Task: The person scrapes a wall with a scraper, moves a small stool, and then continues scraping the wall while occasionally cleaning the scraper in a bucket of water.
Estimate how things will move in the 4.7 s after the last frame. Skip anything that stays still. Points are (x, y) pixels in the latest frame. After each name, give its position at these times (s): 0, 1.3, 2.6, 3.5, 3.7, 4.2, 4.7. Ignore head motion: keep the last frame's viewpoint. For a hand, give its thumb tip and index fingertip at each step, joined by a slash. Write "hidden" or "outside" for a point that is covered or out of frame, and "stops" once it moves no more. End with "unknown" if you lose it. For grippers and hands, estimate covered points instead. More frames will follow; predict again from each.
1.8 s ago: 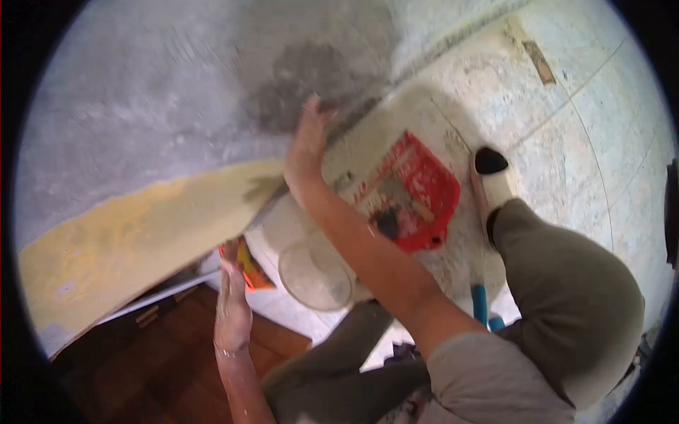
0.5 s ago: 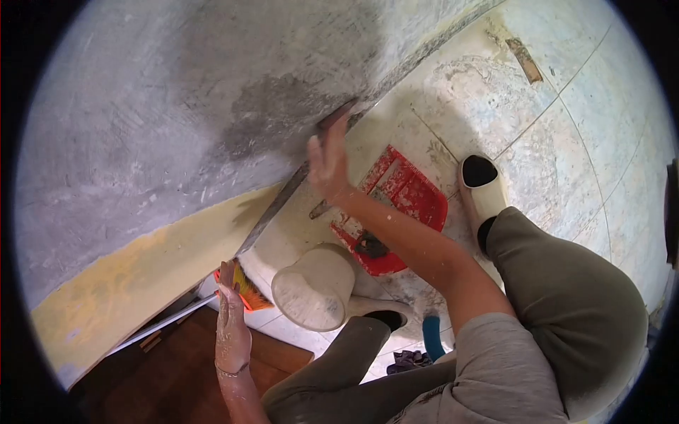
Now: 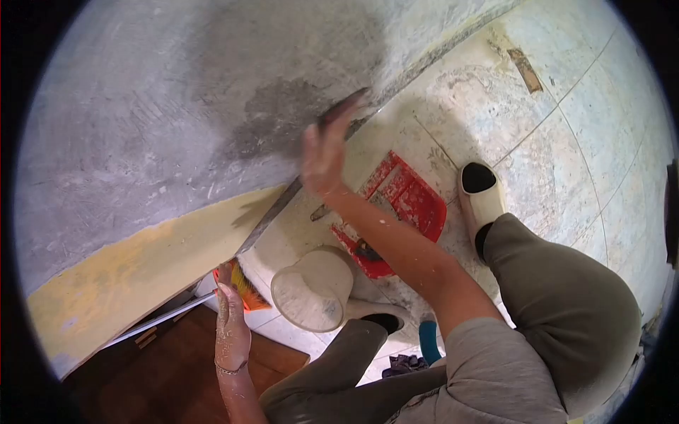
flat gray scraper: (342, 107) (296, 94) hidden (261, 158) (221, 169) (176, 184) (183, 186)
left hand: (208, 276)/(215, 263) (240, 287)/(235, 270) (206, 334)/(171, 304) (178, 386)/(159, 334) (194, 372)/(167, 326) (208, 350)/(177, 313) (217, 350)/(180, 314)
right hand: (329, 114)/(372, 95) (275, 111)/(323, 80) unknown

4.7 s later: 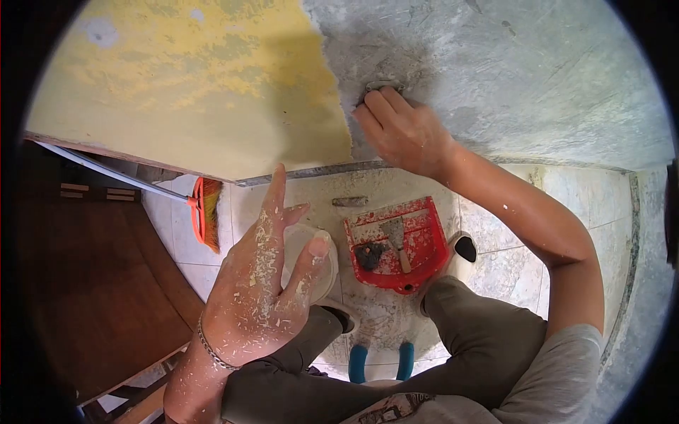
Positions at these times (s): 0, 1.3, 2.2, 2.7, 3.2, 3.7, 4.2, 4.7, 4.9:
flat gray scraper: (376, 91) hidden (462, 59) (458, 40) (449, 9) outside (314, 184) (317, 233) (337, 247)
left hand: (314, 246)/(289, 176) (296, 221)/(277, 167) (316, 220)/(294, 164) (339, 226)/(318, 158) (335, 225)/(296, 152) (321, 234)/(276, 176) (294, 263)/(301, 143) (287, 219)/(335, 222) (290, 228)/(339, 227)
right hand: (377, 127)/(375, 120) (393, 95)/(386, 82) (459, 89)/(460, 85) (459, 8)/(455, 5) unknown

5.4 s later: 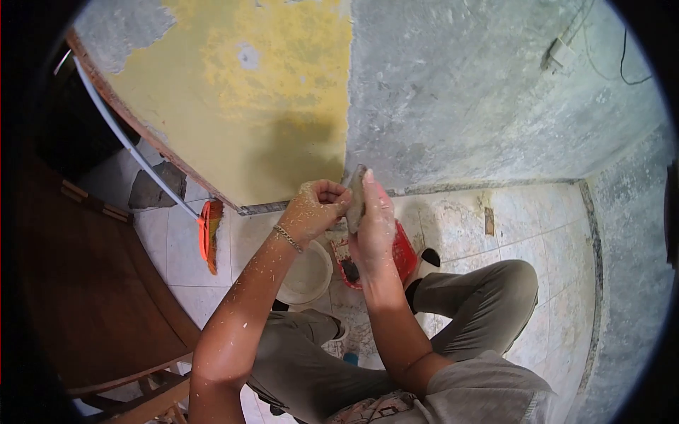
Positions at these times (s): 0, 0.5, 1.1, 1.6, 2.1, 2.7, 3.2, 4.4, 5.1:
flat gray scraper: (355, 197) (400, 184) (399, 176) (401, 184) (359, 186) (351, 181) (345, 187) (360, 177) (366, 175)
left hand: (353, 195)/(349, 198) (330, 212)/(320, 217) (347, 198)/(342, 208) (335, 189)/(332, 200) (358, 191)/(356, 199) (331, 184)/(330, 196) (338, 181)/(337, 192) (338, 186)/(336, 198) (342, 186)/(341, 199)
right hand: (374, 173)/(353, 183) (411, 182)/(396, 192) (418, 176)/(407, 177) (418, 184)/(405, 186) (380, 184)/(370, 184) (370, 190)/(356, 187) (361, 189)/(347, 184) (381, 181)/(365, 178) (392, 178)/(377, 177)

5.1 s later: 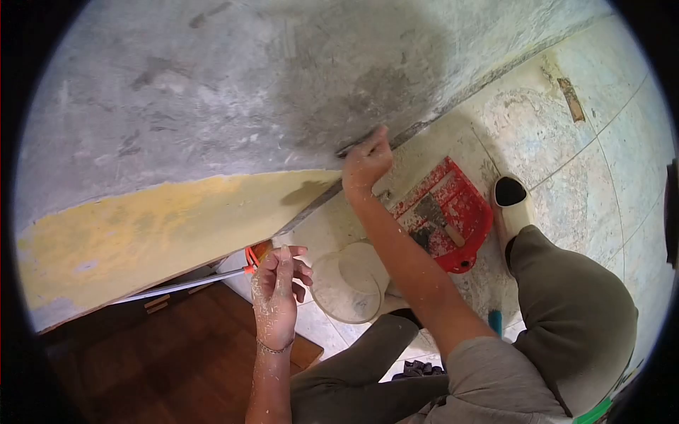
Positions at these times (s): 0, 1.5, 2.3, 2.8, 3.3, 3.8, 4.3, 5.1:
flat gray scraper: (355, 144) (426, 67) (430, 29) (330, 53) (295, 89) (266, 123) (244, 153) (266, 175)
left hand: (286, 250)/(304, 254) (284, 251)/(301, 253) (292, 254)/(312, 256) (301, 264)/(324, 265) (247, 276)/(268, 275) (200, 296)/(222, 297) (201, 295)/(221, 295) (216, 298)/(230, 295)
right hand: (394, 126)/(377, 131) (438, 57)/(426, 76) (407, 26)/(403, 57) (319, 52)/(347, 83) (227, 153)/(243, 142) unknown

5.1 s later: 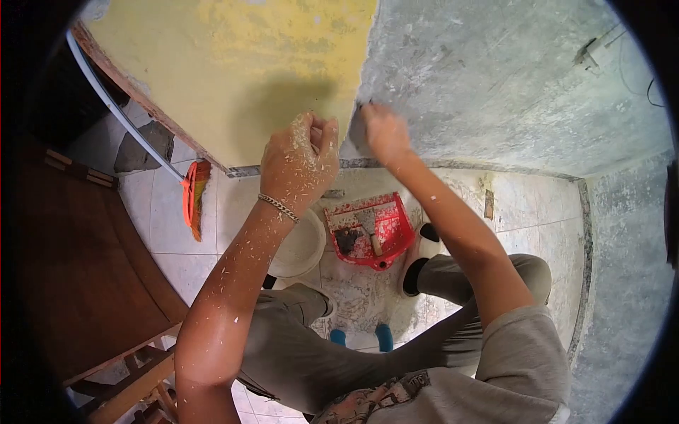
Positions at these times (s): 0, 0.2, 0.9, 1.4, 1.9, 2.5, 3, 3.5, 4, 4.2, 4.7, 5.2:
flat gray scraper: (365, 107) (369, 106) (363, 116) (361, 115) (416, 146) (391, 130) (401, 136) (397, 160) (381, 150) (394, 138) (387, 141) (400, 106)
left hand: (332, 125)/(322, 137) (329, 125)/(318, 137) (336, 145)/(323, 150) (341, 134)/(329, 131) (401, 154)/(407, 156) (366, 139)/(356, 125) (369, 141)/(361, 121) (378, 161)/(370, 142) (373, 142)/(364, 119) (381, 140)/(378, 117) (373, 138)/(366, 129) (415, 122)/(409, 110)
right hand: (372, 111)/(368, 105) (368, 117)/(367, 114) (361, 123)/(365, 121) (364, 110)/(371, 121) (417, 162)/(423, 162) (450, 206)/(457, 187) (454, 171)/(458, 129) (429, 157)/(415, 177) (423, 164)/(399, 166) (435, 150)/(419, 138) (431, 159)/(411, 165) (447, 115)/(416, 108)

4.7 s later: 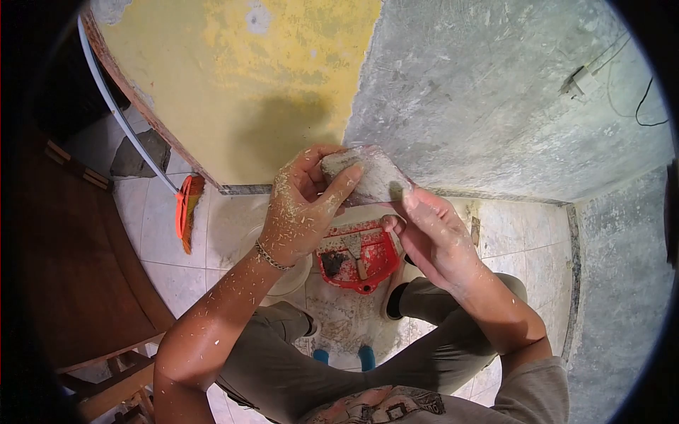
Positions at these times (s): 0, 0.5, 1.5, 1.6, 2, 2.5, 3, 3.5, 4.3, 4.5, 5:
flat gray scraper: (369, 175) (383, 143) (356, 146) (323, 185) (362, 215) (375, 222) (368, 228) (368, 228) (377, 228) (372, 225) (366, 223)
dark crumpled rag: (332, 263) (332, 263) (332, 263) (332, 263) (332, 263) (345, 259) (355, 222) (352, 217) (359, 219) (350, 214) (331, 211)
left hand: (357, 172)/(351, 162) (395, 159)/(391, 147) (342, 177)/(328, 188) (308, 192)/(289, 182) (315, 254)/(311, 254) (344, 270)/(339, 247) (363, 214)/(355, 215) (358, 211)/(351, 210) (366, 212)/(359, 212) (355, 210)/(350, 212) (339, 202)/(330, 205)
right hand: (409, 193)/(390, 198) (426, 151)/(399, 144) (373, 154)/(366, 170) (344, 187)/(344, 195) (373, 194)/(357, 213) (396, 206)/(387, 220) (374, 220)/(364, 222) (374, 224)/(370, 227) (382, 221)/(380, 224) (380, 219)/(376, 221) (379, 213)/(373, 220)

